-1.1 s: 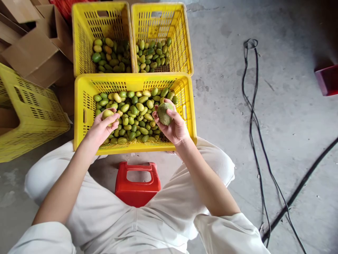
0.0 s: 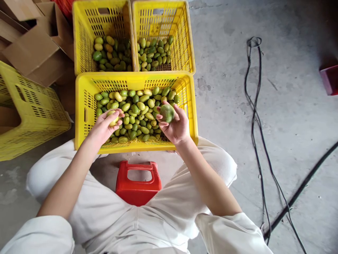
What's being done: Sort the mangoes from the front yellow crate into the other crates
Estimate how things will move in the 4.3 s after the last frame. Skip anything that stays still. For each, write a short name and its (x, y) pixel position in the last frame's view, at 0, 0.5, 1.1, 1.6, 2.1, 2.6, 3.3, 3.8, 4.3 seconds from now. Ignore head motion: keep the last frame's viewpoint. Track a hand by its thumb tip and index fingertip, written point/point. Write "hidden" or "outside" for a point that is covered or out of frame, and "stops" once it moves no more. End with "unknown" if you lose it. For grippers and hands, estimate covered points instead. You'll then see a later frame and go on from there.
large green mango: (167, 113) (161, 113) (162, 118) (160, 129) (141, 120) (107, 57) hidden hidden hidden
small yellow mango: (112, 118) (118, 116) (104, 115) (106, 122) (106, 116) (104, 115) (129, 126) (159, 51) hidden
left hand: (123, 109)/(118, 111) (124, 110)/(120, 110) (112, 111)/(107, 108) (113, 112)/(105, 113) (103, 107)/(100, 111) (99, 108)/(100, 112) (123, 119)/(131, 116) (120, 120)/(125, 115) (111, 116)/(115, 110)
right hand: (168, 104)/(164, 102) (157, 110)/(159, 104) (163, 113)/(160, 110) (156, 124)/(163, 123) (133, 109)/(138, 113) (124, 63)/(120, 65) (126, 120)/(130, 122) (175, 68)/(171, 71) (157, 108)/(158, 102)

